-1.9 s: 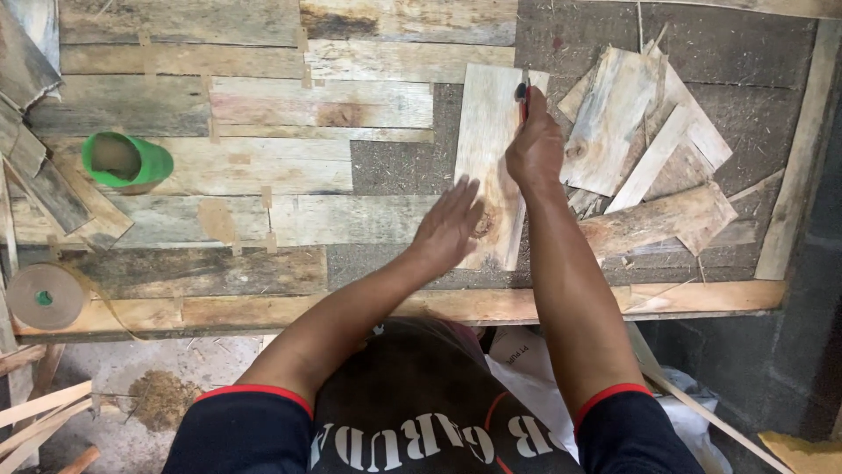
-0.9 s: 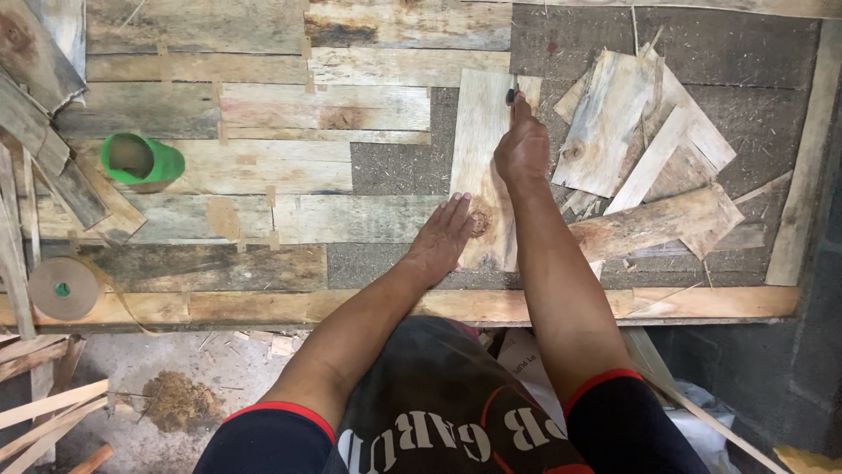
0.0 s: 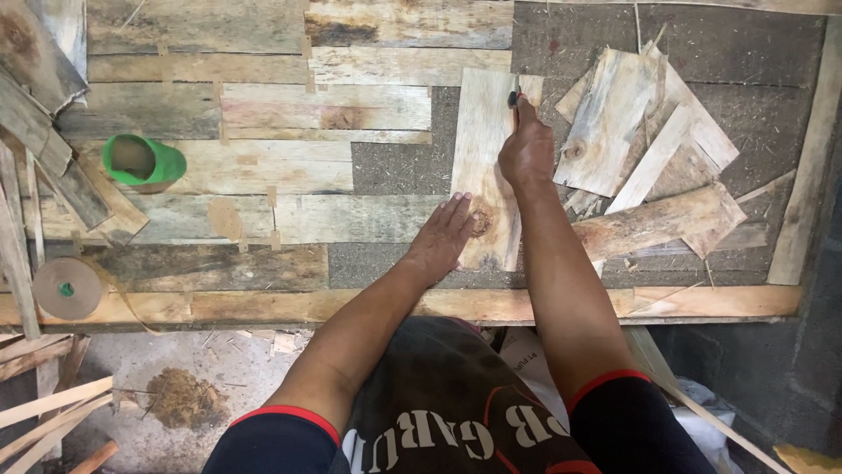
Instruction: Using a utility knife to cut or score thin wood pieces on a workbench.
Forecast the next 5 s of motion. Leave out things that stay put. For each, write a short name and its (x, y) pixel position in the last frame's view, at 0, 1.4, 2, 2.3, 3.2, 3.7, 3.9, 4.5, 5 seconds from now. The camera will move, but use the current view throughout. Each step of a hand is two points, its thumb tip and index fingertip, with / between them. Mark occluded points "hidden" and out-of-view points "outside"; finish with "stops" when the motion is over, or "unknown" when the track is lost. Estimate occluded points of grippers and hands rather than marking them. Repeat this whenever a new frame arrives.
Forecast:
red utility knife: (516, 108) (513, 136) (511, 143) (511, 147) (503, 170) (501, 179) (500, 185) (499, 205) (498, 221)
right hand: (524, 127)/(523, 98) (522, 154)/(521, 124) (519, 162)/(520, 130) (519, 165)/(520, 135) (510, 190)/(513, 158) (506, 202)/(511, 173) (504, 207)/(511, 177) (501, 225)/(508, 197) (500, 244)/(506, 214)

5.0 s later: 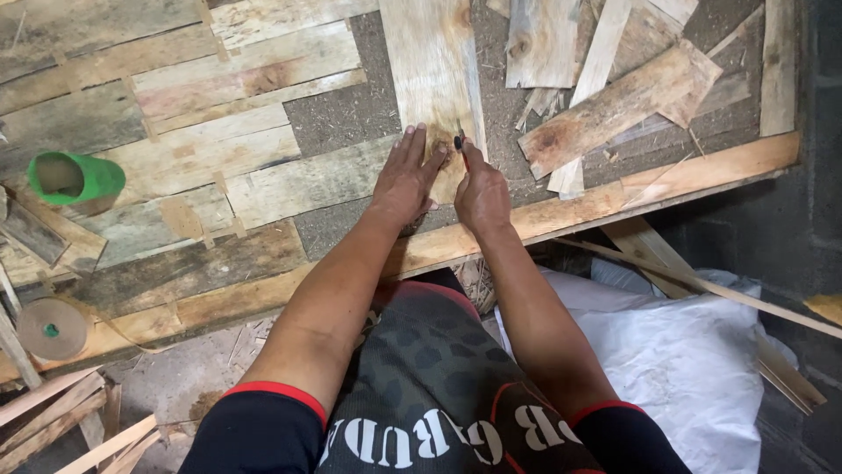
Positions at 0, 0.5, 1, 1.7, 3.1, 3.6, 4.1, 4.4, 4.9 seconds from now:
red utility knife: (462, 150) (463, 165) (464, 169) (465, 176) (465, 191) (463, 200) (464, 199) (469, 213) (480, 207)
left hand: (427, 205)/(443, 145) (426, 205)/(443, 146) (427, 207)/(443, 146) (425, 205)/(444, 147) (431, 206)/(442, 171) stops
right hand: (470, 174)/(469, 141) (474, 190)/(472, 158) (474, 194)/(471, 161) (474, 204)/(473, 172) (477, 209)/(470, 182) (476, 221)/(470, 195) (477, 223)/(470, 196) (479, 236)/(474, 208) (493, 222)/(484, 197)

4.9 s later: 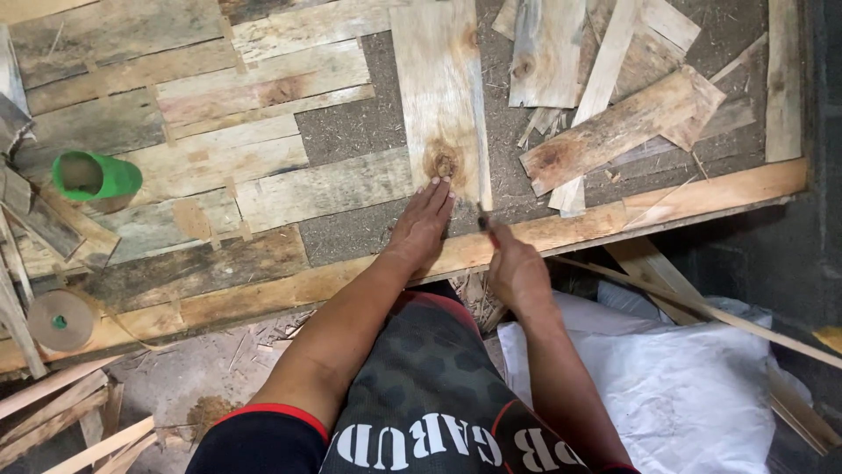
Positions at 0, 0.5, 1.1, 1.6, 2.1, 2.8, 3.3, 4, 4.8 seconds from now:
red utility knife: (488, 230) (471, 95) (467, 50) (464, 49) (465, 50) (464, 42) (464, 53) (465, 80) (471, 113)
left hand: (429, 227)/(453, 191) (438, 234)/(457, 199) (441, 227)/(458, 198) (442, 230)/(459, 201) (435, 230)/(459, 201) (452, 222)/(456, 196) (430, 229)/(432, 216) (440, 233)/(444, 205) (447, 232)/(456, 196)
right hand: (500, 246)/(492, 220) (474, 120)/(478, 82) (479, 72)/(476, 34) (474, 71)/(473, 32) (476, 70)/(475, 34) (479, 61)/(470, 32) (479, 76)/(474, 43) (479, 95)/(473, 67) (480, 132)/(476, 99)

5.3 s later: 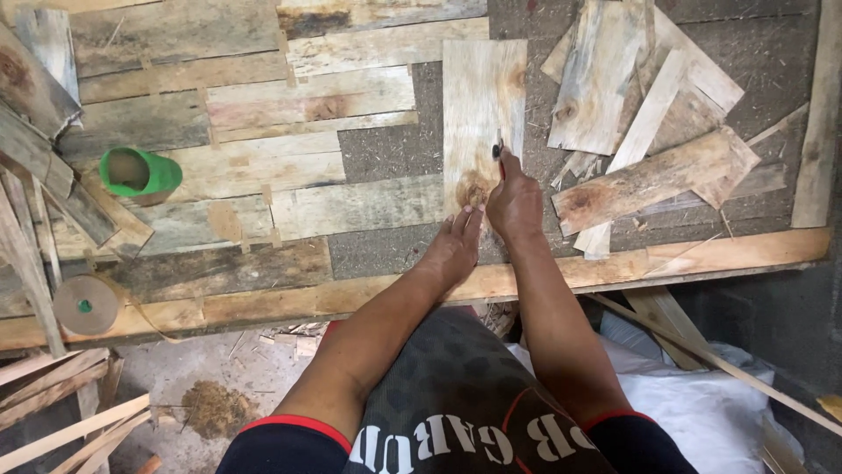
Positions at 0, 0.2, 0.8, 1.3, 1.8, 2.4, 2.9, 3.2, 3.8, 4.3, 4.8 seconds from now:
red utility knife: (500, 161) (500, 172) (498, 216) (498, 225) (496, 249) (508, 265) (593, 181) (600, 189) stops
wide pale wood veneer sheet with a round knot: (482, 142) (482, 142) (482, 142) (482, 142) (482, 142) (482, 142) (479, 138) (478, 136) (478, 140) (478, 143) (468, 164)
left hand: (461, 252)/(476, 221) (460, 252)/(475, 221) (459, 253)/(477, 221) (459, 249)/(480, 218) (462, 250)/(479, 217) (456, 241)/(476, 212) (448, 191)/(456, 180) (441, 168)/(422, 133) (458, 164)/(437, 143) (464, 179)/(454, 137) (457, 199)/(439, 161)
right hand: (505, 180)/(506, 149) (505, 191)/(507, 160) (500, 237)/(504, 204) (502, 248)/(505, 216) (502, 272)/(501, 242) (514, 287)/(516, 256) (576, 215)/(591, 177) (540, 180)/(553, 157) (496, 162)/(506, 150) (481, 181)/(477, 162) (481, 197)/(481, 177)

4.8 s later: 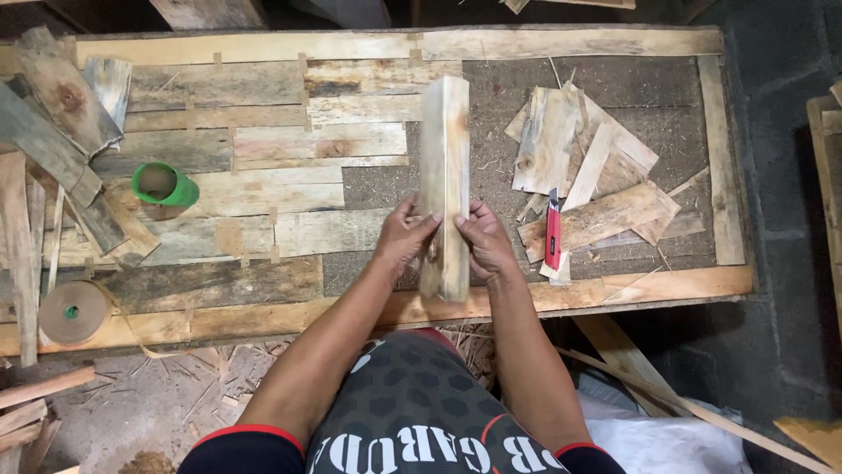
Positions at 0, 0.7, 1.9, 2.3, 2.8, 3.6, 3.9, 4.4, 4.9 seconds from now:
red utility knife: (553, 232) (553, 232) (553, 232) (553, 232) (553, 232) (552, 219) (555, 209) (483, 166) (474, 168)
wide pale wood veneer sheet with a round knot: (446, 188) (424, 188) (439, 196) (441, 205) (465, 195) (464, 184) stops
left hand: (438, 212)/(424, 191) (429, 208)/(434, 197) (420, 207)/(413, 199) (424, 213)/(409, 207) (442, 229)/(434, 221) (444, 225)/(427, 196) (440, 222)/(438, 196) (445, 243)/(458, 201) (445, 243)/(459, 201)
right hand: (456, 212)/(456, 201) (446, 216)/(447, 199) (462, 217)/(465, 209) (464, 222)/(466, 219) (486, 207)/(496, 206) (545, 235)/(563, 228) (544, 225)/(560, 219) (482, 186)/(489, 169) (481, 185)/(478, 160)

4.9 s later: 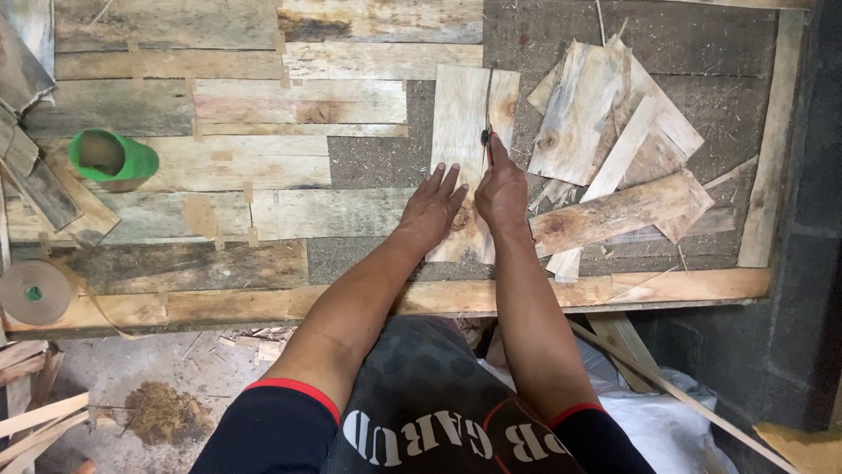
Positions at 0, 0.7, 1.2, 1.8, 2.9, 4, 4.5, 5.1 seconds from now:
red utility knife: (489, 147) (482, 231) (477, 272) (521, 244) (507, 183) (483, 196) (478, 278) (522, 233)
left hand: (445, 232)/(467, 183) (449, 234)/(467, 182) (450, 236)/(468, 184) (443, 232)/(471, 183) (447, 219)/(477, 197) (444, 219)/(472, 188) (435, 222)/(473, 187) (421, 223)/(415, 222)
right hand: (495, 169)/(496, 136) (488, 256)/(489, 224) (485, 296)/(486, 266) (513, 266)/(507, 244) (504, 207)/(507, 185) (493, 215)/(488, 187) (487, 298)/(485, 272) (477, 251)/(501, 244)

